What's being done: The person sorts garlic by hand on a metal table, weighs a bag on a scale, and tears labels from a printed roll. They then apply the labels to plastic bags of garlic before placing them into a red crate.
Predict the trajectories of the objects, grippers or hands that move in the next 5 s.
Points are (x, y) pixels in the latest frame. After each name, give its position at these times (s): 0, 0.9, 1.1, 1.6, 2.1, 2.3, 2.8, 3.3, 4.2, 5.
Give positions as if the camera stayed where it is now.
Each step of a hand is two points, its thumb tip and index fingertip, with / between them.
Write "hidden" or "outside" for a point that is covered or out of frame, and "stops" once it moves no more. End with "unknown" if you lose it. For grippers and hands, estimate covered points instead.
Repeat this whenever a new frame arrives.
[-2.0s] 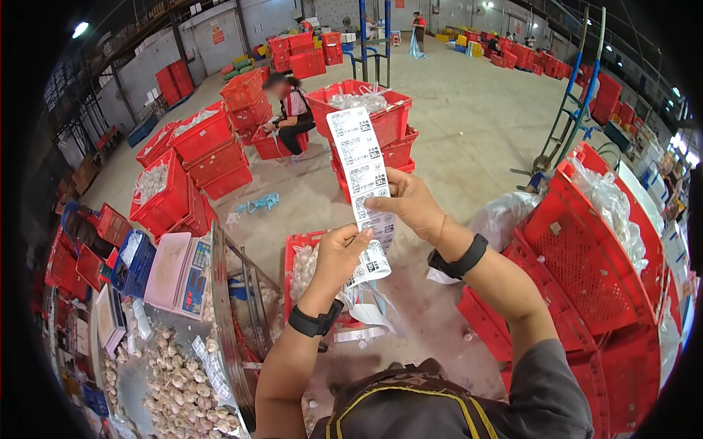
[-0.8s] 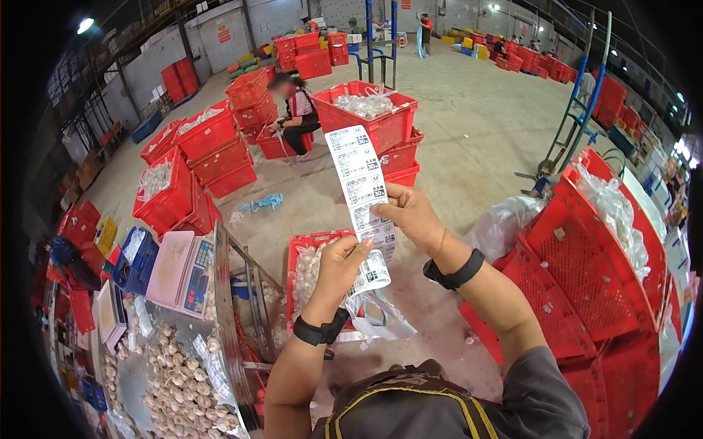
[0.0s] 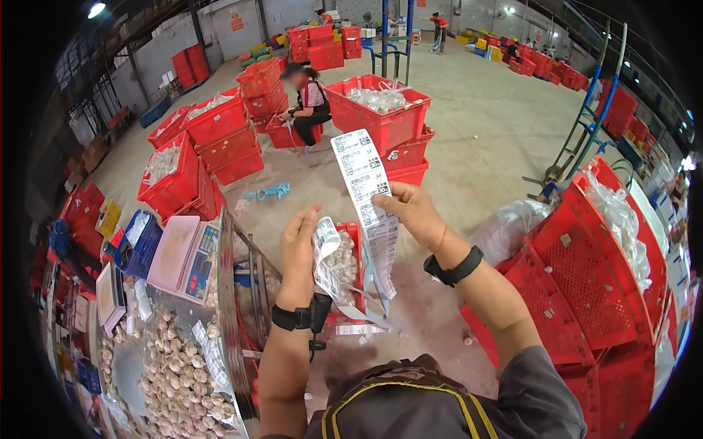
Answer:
white printed label strip: (376, 209) (358, 266) (358, 273) (381, 257) (408, 220) (387, 253) (366, 311) (365, 306) (365, 314) (387, 295)
white printed label strip: (326, 255) (317, 246) (329, 244) (354, 257) (361, 268) (358, 293) (343, 269) (339, 269) (343, 262) (344, 246)
left hand: (315, 213)/(323, 210) (292, 215)/(293, 215) (306, 215)/(307, 216) (341, 252)/(341, 248) (370, 273)/(377, 268) (337, 237)/(345, 234) (331, 228)/(337, 230) (326, 227)/(333, 229) (327, 222)/(334, 221) (293, 232)/(303, 239)
right hand: (376, 199)/(368, 194) (354, 249)/(346, 239) (345, 245)/(341, 238) (367, 224)/(362, 220) (403, 184)/(399, 176) (387, 236)/(379, 232) (358, 269)/(352, 273) (353, 268)/(349, 271) (356, 276)/(350, 273) (396, 253)/(392, 249)

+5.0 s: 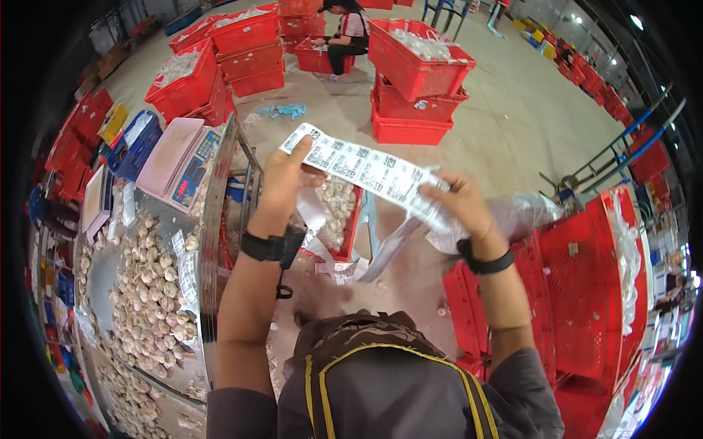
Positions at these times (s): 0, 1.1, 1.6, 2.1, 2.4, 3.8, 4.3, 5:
white printed label strip: (398, 239) (446, 223) (414, 216) (393, 218) (378, 260) hidden (481, 258) (295, 39)
white printed label strip: (365, 170) (340, 175) (386, 241) (375, 196) (370, 211) hidden (292, 107) (252, 195)
left hand: (310, 141)/(319, 152) (326, 183)/(329, 174) (380, 232)/(375, 214) (365, 219)/(365, 213) (360, 224)/(358, 224) unknown
right hand: (421, 194)/(417, 190) (449, 192)/(464, 159) (412, 201)/(416, 172) (385, 229)/(402, 182) (383, 213)/(370, 211) unknown

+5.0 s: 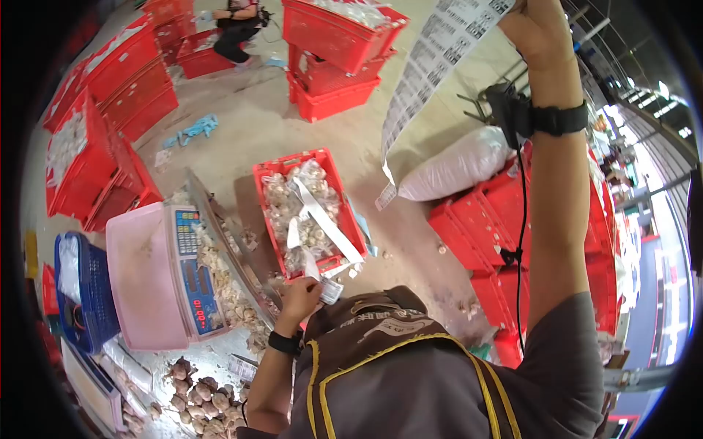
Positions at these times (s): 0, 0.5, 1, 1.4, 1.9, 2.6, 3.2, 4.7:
white printed label strip: (431, 60) (323, 40) (317, 141) (333, 167) (326, 142) (388, 257) stops
white printed label strip: (311, 267) (298, 253) (303, 254) (306, 254) (284, 324) (269, 304) (212, 258) (373, 152)
left hand: (317, 285)/(316, 287) (323, 286)/(320, 287) (332, 289)/(327, 290) (317, 292)/(318, 294) (226, 423)/(229, 404) unknown

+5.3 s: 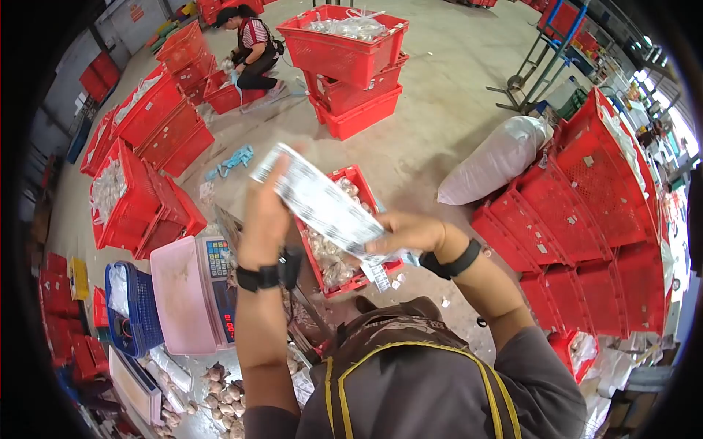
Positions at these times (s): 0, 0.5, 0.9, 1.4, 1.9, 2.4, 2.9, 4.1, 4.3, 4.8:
white printed label strip: (324, 206) (368, 232) (331, 239) (328, 243) (330, 246) (333, 247) (376, 252) (412, 159) (393, 145) (344, 101)
left hand: (284, 162)/(299, 154) (384, 255)/(385, 235) (311, 209)/(320, 206) (305, 220)/(317, 213) (296, 227)/(309, 216) (282, 225)/(293, 214) (353, 239)/(357, 238) (396, 154)/(395, 155) (378, 142)/(379, 143) (332, 100)/(332, 102)
right hand: (370, 239)/(344, 235) (361, 214)/(348, 210) (369, 267)/(353, 254) (371, 255)/(361, 245) (373, 248)/(362, 238) (381, 257)/(375, 249) (390, 260)/(384, 255) (478, 114)/(474, 113) (442, 69)/(442, 69) (352, 34)/(349, 31)

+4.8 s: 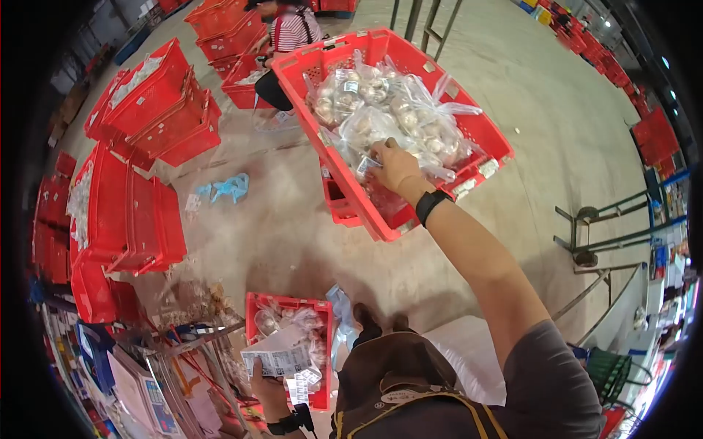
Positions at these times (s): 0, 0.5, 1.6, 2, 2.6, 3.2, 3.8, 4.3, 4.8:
white printed label strip: (278, 359) (278, 386) outside outside outside outside outside outside outside
left hand: (256, 361)/(261, 352) (246, 395)/(249, 384) outside outside outside outside outside outside/(214, 438) outside
right hand: (377, 167)/(377, 153) (300, 337)/(277, 326) outside outside outside/(229, 438) (289, 424)/(271, 404) outside/(234, 438) outside outside

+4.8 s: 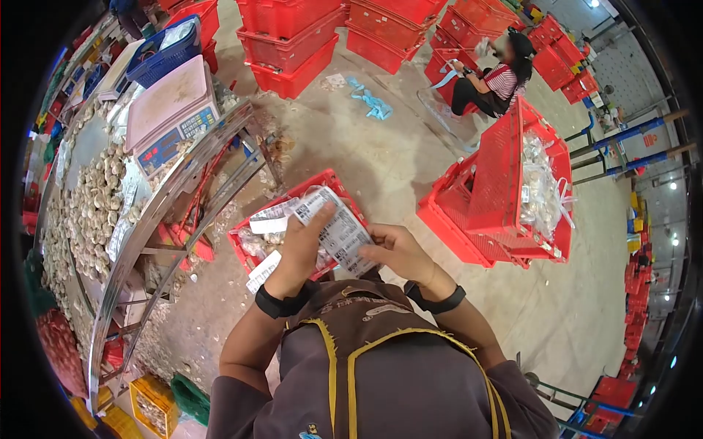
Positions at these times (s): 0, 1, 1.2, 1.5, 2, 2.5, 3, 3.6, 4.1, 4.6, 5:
white printed label strip: (337, 229) (326, 226) (322, 225) (320, 228) (324, 235) (324, 232) (337, 229) (338, 163) (433, 120) (362, 124) (345, 211)
left hand: (327, 203)/(341, 199) (310, 199)/(320, 198) (301, 196)/(311, 194) (284, 194)/(298, 194) (290, 200)/(303, 198) (292, 200)/(304, 198) (304, 211)/(317, 217) (359, 206)/(359, 177) (374, 244)/(381, 230) (373, 221)/(375, 210) (360, 209)/(360, 200)
right hand: (362, 251)/(355, 246) (351, 243)/(345, 240) (354, 245)/(352, 245) (357, 252)/(357, 253) (361, 257)/(360, 258) (364, 256)/(361, 257) (355, 230)/(350, 223) (369, 131)/(348, 126) (570, 1)/outside (446, 111)/(443, 85) (367, 245)/(369, 193)

